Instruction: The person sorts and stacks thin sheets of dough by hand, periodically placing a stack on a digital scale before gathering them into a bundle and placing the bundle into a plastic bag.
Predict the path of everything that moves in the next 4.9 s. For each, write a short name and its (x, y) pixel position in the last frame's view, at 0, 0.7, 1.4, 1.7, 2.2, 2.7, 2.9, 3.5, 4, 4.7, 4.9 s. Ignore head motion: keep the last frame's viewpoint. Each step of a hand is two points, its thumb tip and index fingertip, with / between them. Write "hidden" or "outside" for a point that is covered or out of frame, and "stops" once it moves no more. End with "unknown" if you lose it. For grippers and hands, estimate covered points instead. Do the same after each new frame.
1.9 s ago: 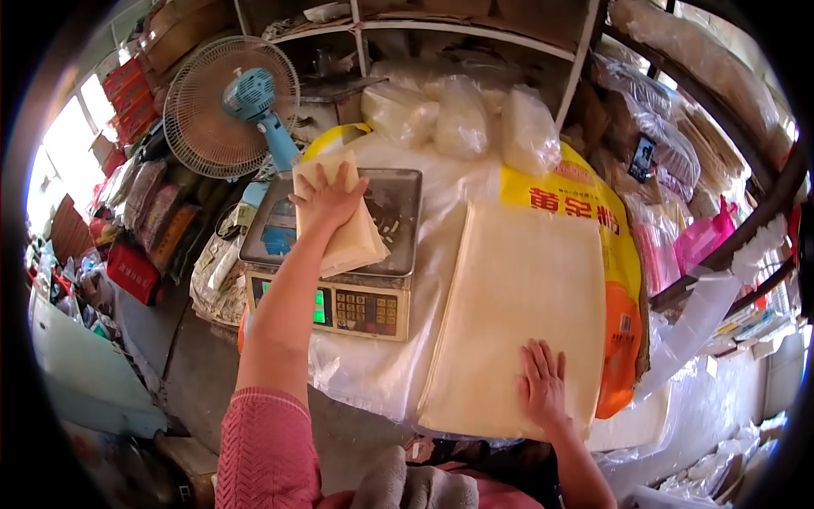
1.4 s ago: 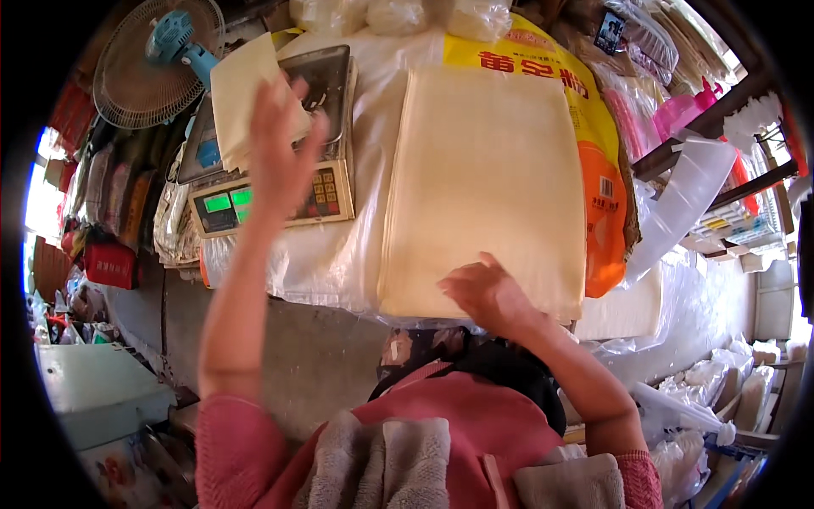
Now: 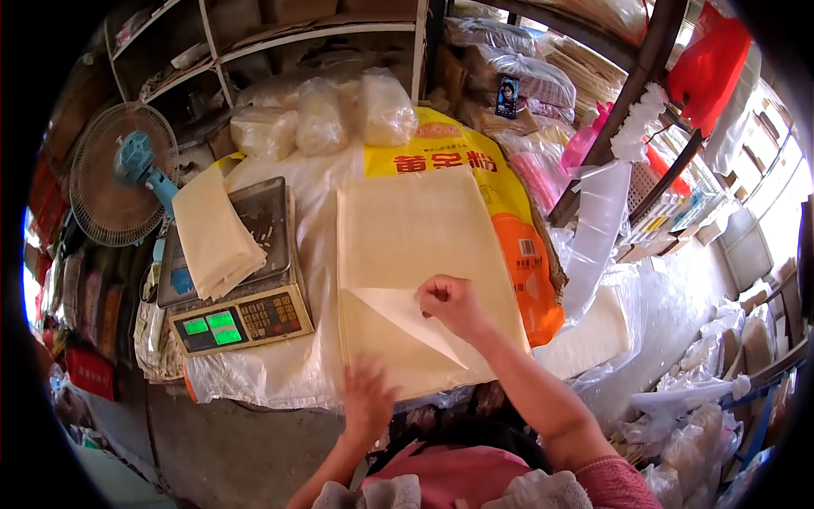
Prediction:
thin pale dough sheet: (420, 267) (409, 182) (431, 282) (431, 279) (428, 282) (428, 309) (417, 273) (415, 277) (424, 270) (415, 287) (412, 287)
left hand: (387, 386)/(372, 361) (406, 377)/(422, 346) (407, 384)/(416, 360) (429, 388)/(422, 350) (382, 355)/(372, 330) (348, 350)/(350, 346) (345, 309)/(336, 299) (397, 339)/(390, 305) (345, 312)/(316, 290) (398, 336)/(383, 296) (391, 340)/(382, 303)
right hand: (403, 319)/(404, 314) (476, 221)/(461, 206) (468, 376)/(449, 353) (479, 379)/(464, 360) (487, 375)/(472, 362) (545, 335)/(541, 321) (510, 282)/(511, 281) (466, 295)/(466, 267) (436, 313)/(409, 290) (465, 307)/(478, 282) (458, 315)/(462, 273)

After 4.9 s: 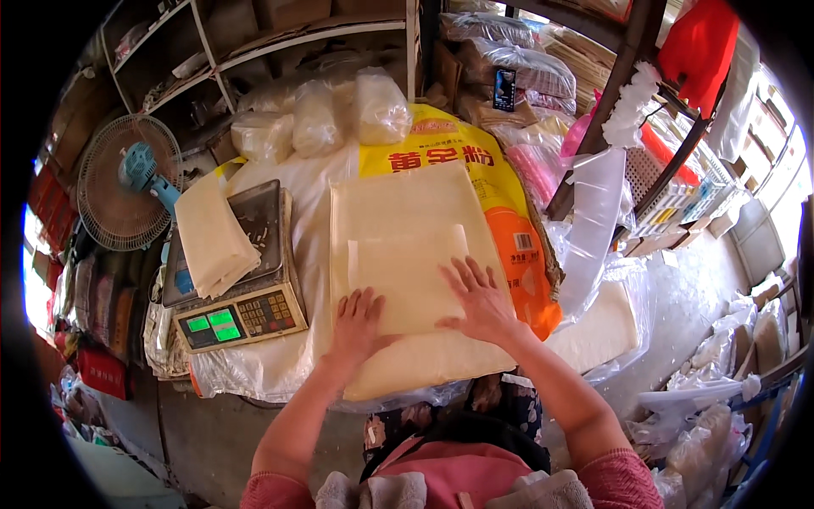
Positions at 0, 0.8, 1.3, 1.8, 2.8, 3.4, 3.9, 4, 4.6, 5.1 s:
thin pale dough sheet: (410, 282) (413, 278) (431, 281) (197, 210) (210, 229) stops
thin pale dough sheet: hidden hidden hidden (385, 280) (385, 280) (404, 280) (408, 265) (411, 256) (400, 287) (417, 282)
left hand: (387, 335)/(377, 298) (391, 287)/(375, 260) (408, 318)/(394, 293) (195, 244)/(179, 212) (287, 319)/(260, 296) (333, 364)/(315, 342) (407, 383)/(408, 349) (406, 378)/(411, 342) (417, 378)/(414, 348) (367, 364)/(367, 351)
right hand: (453, 310)/(456, 267) (449, 269)/(458, 239) (447, 298)/(457, 281) (381, 325)/(368, 291) (377, 348)/(378, 342) (381, 382)/(385, 378) (423, 351)/(416, 337) (446, 300)/(428, 289) (449, 371)/(431, 342) (524, 368)/(506, 353)

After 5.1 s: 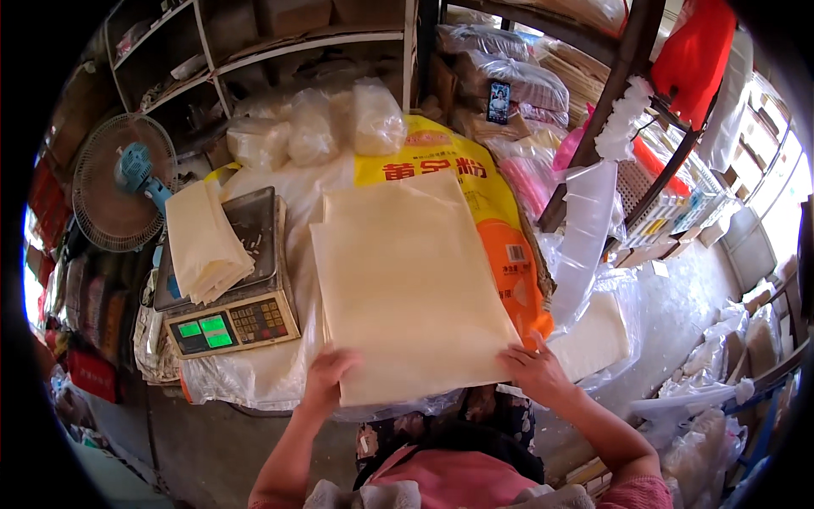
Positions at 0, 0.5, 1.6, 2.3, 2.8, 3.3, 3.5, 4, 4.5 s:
thin pale dough sheet: (410, 293) (408, 288) (376, 310) (413, 299) (408, 300) (412, 295) (378, 285) (185, 209) (202, 227)
left hand: (359, 373)/(360, 361) (333, 340)/(331, 334) (311, 320)/(280, 297) (391, 351)/(377, 315) (360, 310)/(345, 294) (393, 302)/(366, 269) (374, 315)/(339, 292) (184, 248)/(167, 220) (198, 271)/(167, 258)
right hand: (516, 377)/(498, 362) (497, 302)/(494, 287) (418, 333)/(389, 314) (457, 329)/(469, 293) (465, 316)/(469, 303) (439, 299)/(443, 266) (416, 325)/(425, 294) (424, 359)/(417, 330) (416, 361)/(406, 343)

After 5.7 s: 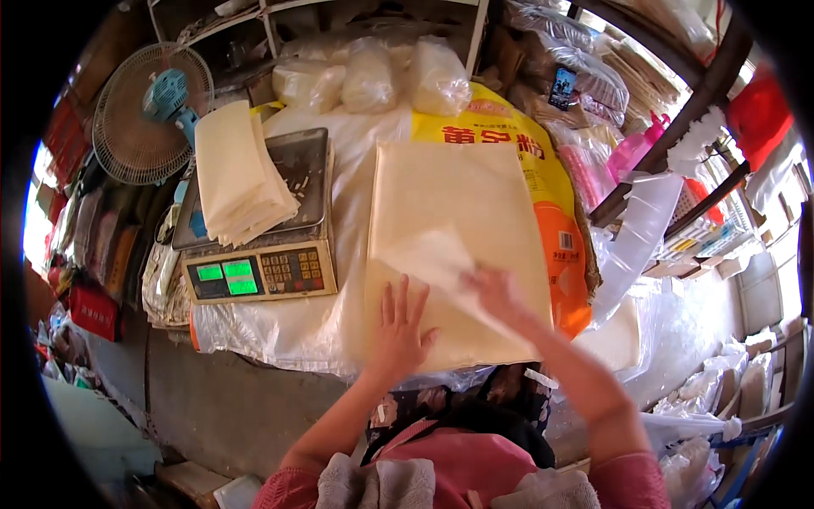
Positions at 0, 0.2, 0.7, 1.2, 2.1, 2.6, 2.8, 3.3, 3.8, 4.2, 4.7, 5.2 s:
thin pale dough sheet: (452, 242) (527, 112) (464, 253) (449, 263) (463, 276) (443, 266) (439, 273) (443, 301) (445, 267) (454, 267) (223, 133) (239, 171)
left hand: (430, 329)/(419, 293) (433, 328)/(422, 291) (399, 310)/(405, 292) (364, 281)/(356, 273) (392, 308)/(397, 296) (396, 328)/(396, 304) (400, 300)/(375, 268) (383, 308)/(379, 283) (415, 267)/(405, 238) (430, 296)/(415, 271) (218, 181)/(193, 147) (210, 184)/(207, 150)
right hand: (471, 287)/(462, 264) (591, 84)/(594, 83) (493, 340)/(473, 318) (537, 287)/(536, 281) (440, 307)/(429, 274) (498, 317)/(499, 305) (492, 301)/(500, 287) (498, 328)/(493, 290) (478, 270)/(488, 239) (485, 282)/(499, 260) (454, 292)/(450, 256) (478, 326)/(472, 313)

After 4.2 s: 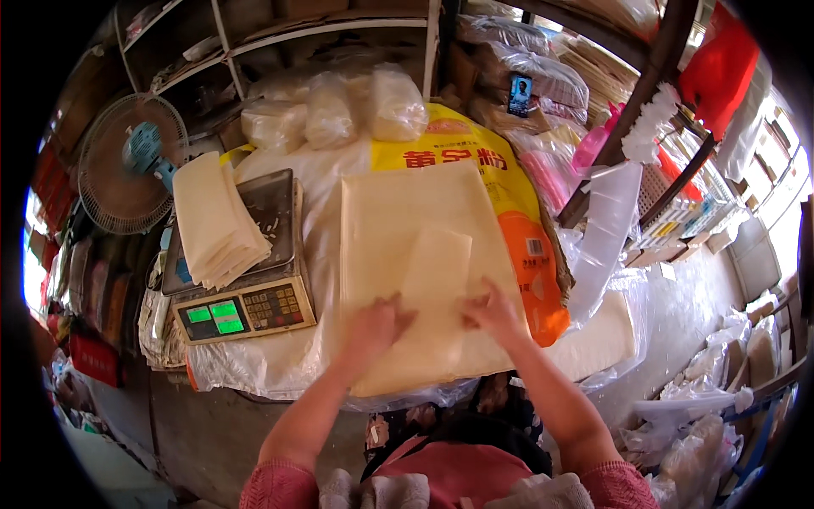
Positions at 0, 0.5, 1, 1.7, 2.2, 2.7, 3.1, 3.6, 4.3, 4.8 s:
thin pale dough sheet: (432, 290) (203, 182) (223, 215) (215, 210) stops
thin pale dough sheet: hidden (408, 276) (408, 276) (416, 279) (475, 172) (431, 304) (433, 294) (439, 280) (419, 279) (422, 308)
left hand: (413, 320)/(397, 297) (202, 228)/(177, 197) (196, 230)/(190, 197) (369, 360)/(378, 349) (414, 357)/(397, 322) (408, 366)/(399, 332) (375, 367)/(385, 351) (386, 315)/(366, 285) (375, 336)/(372, 303) (361, 337)/(342, 307)
right hand: (465, 301)/(478, 278) (428, 315)/(422, 281) (459, 345)/(452, 333) (451, 315)/(445, 312) (526, 176)/(528, 172) (468, 397)/(459, 377) (519, 380)/(509, 362) (494, 233)/(498, 225) (437, 304)/(433, 273) (477, 355)/(463, 335)

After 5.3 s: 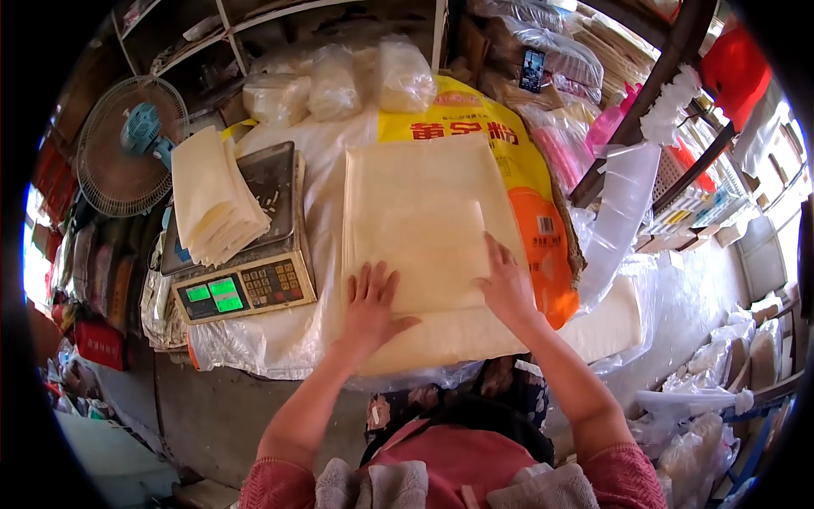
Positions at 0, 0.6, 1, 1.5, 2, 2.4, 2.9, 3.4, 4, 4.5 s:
thin pale dough sheet: (422, 261) (424, 252) (428, 253) (284, 154) (209, 185) stops
thin pale dough sheet: hidden hidden hidden (421, 246) (421, 246) (420, 256) (427, 239) (468, 153) (456, 265) (439, 277)
left hand: (410, 316)/(392, 273) (382, 251)/(362, 233) (408, 258)/(386, 227) (261, 229)/(232, 188) (183, 210)/(159, 197) (333, 336)/(314, 309) (369, 351)/(367, 321) (433, 317)/(410, 274) (395, 309)/(378, 280) (347, 296)/(351, 292)
right hand: (469, 282)/(483, 243) (481, 246)/(494, 249) (460, 250)/(465, 221) (444, 311)/(438, 284) (444, 309)/(436, 286) (391, 357)/(388, 351) (428, 285)/(425, 283) (521, 127)/(516, 122) (466, 355)/(444, 335) (541, 305)/(539, 282)

